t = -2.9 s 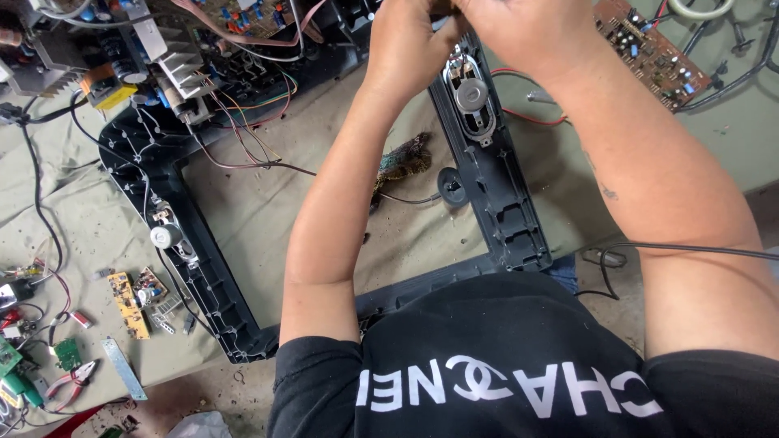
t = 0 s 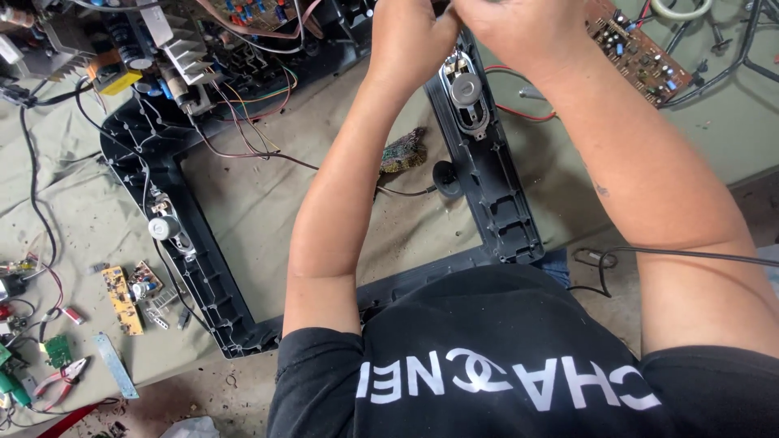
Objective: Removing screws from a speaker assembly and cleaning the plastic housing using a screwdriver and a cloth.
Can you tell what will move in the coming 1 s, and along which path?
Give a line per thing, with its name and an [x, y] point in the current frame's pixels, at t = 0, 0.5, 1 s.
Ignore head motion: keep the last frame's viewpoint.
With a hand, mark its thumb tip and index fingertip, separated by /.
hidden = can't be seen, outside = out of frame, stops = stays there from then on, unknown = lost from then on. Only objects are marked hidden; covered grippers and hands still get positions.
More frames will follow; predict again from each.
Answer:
left hand: [447, 12]/[433, 13] [445, 7]/[430, 6] [461, 2]/outside

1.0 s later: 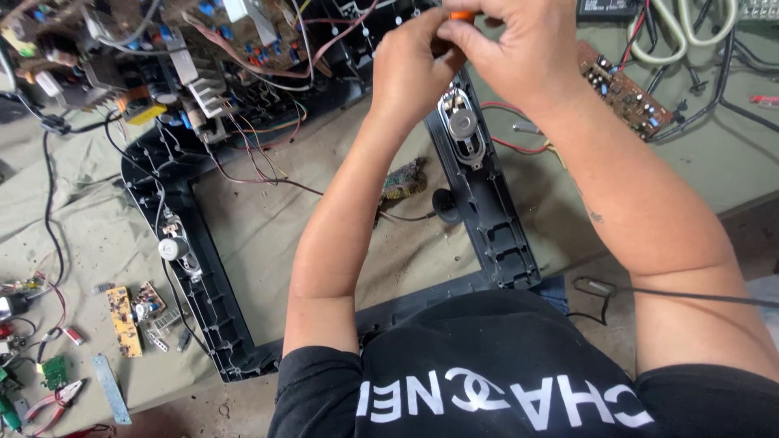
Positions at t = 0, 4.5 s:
orange and black screwdriver: [461, 17] [598, 129]
left hand: [457, 49]/[464, 21] [452, 119]/[445, 89]
right hand: [442, 22]/[450, 11] [657, 128]/[655, 122]

